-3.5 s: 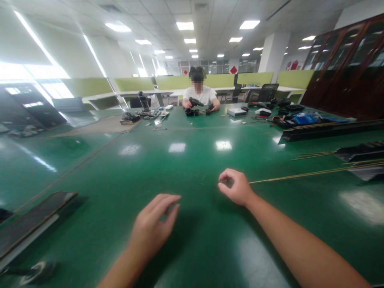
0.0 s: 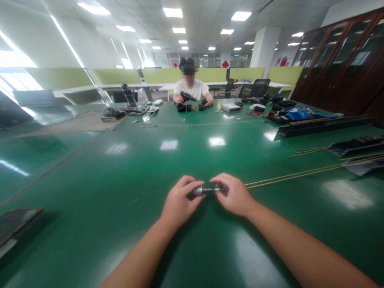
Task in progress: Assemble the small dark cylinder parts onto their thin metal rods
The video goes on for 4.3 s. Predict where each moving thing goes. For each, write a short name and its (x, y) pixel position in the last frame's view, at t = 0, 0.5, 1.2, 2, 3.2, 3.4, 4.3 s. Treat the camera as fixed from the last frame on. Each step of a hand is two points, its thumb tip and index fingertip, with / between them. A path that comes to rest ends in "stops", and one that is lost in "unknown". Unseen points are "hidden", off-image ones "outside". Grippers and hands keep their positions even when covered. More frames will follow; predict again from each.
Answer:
left hand: (202, 194)/(204, 184) (203, 193)/(202, 181) (201, 193)/(204, 185) (203, 197)/(208, 188) (205, 199)/(207, 192) stops
right hand: (220, 192)/(210, 184) (218, 194)/(209, 186) (212, 200)/(208, 190) (211, 199)/(208, 193) (213, 199)/(210, 197) stops

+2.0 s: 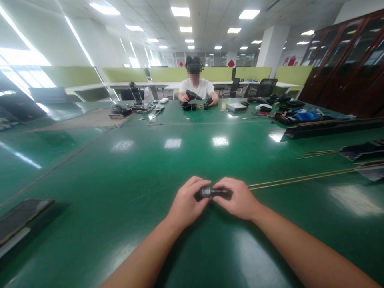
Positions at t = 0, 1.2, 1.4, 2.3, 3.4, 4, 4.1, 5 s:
small dark cylinder part with shaft: (206, 192) (207, 194) (207, 194) (207, 195) (205, 194) (203, 190) (203, 190) (193, 177)
left hand: (208, 195)/(213, 186) (210, 197)/(213, 190) (209, 198)/(213, 190) (208, 198)/(212, 190) (208, 196)/(211, 189) (205, 193)/(208, 186) (205, 193)/(207, 185) (198, 182)/(193, 174)
right hand: (216, 198)/(213, 192) (218, 198)/(215, 196) (218, 198)/(215, 196) (218, 198)/(215, 196) (217, 196)/(217, 195) (220, 193)/(219, 192) (220, 192)/(220, 191) (223, 184)/(225, 185)

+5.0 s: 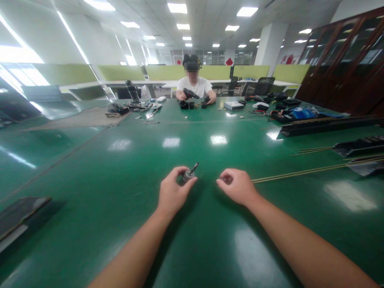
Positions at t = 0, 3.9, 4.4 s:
small dark cylinder part with shaft: hidden (117, 206) (198, 186)
left hand: (194, 179)/(189, 171) (142, 201)/(136, 192) (205, 190)/(204, 180)
right hand: (219, 181)/(220, 182) (211, 194)/(214, 197) (213, 194)/(213, 193)

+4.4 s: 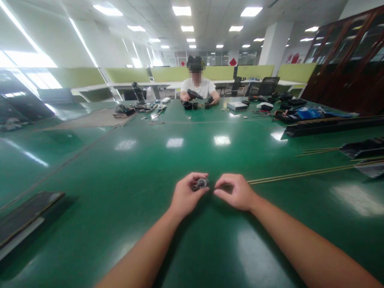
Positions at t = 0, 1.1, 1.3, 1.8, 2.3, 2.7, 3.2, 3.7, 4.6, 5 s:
left hand: (209, 188)/(207, 179) (214, 192)/(209, 187) (214, 192)/(208, 187) (214, 193)/(209, 182) (211, 190)/(210, 182) (210, 189)/(211, 180) (209, 190)/(209, 186) stops

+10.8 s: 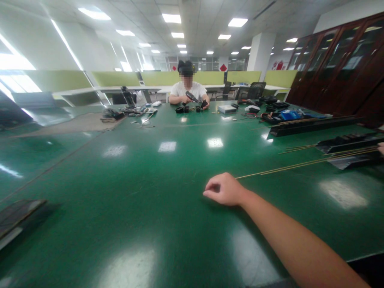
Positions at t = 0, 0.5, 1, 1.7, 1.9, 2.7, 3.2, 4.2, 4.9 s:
small dark cylinder part with shaft: hidden hidden (122, 189) (197, 181) (196, 180) (197, 181) (199, 182) stops
thin brass rod: (297, 165) (297, 165) (296, 166) (285, 165) stops
right hand: (205, 194)/(207, 195) (205, 194)/(207, 194) (205, 194)/(207, 194) (205, 193)/(202, 187) (204, 192)/(203, 187) (206, 193)/(202, 187) (205, 191)/(203, 185) (205, 189)/(202, 182) (205, 188)/(203, 186)

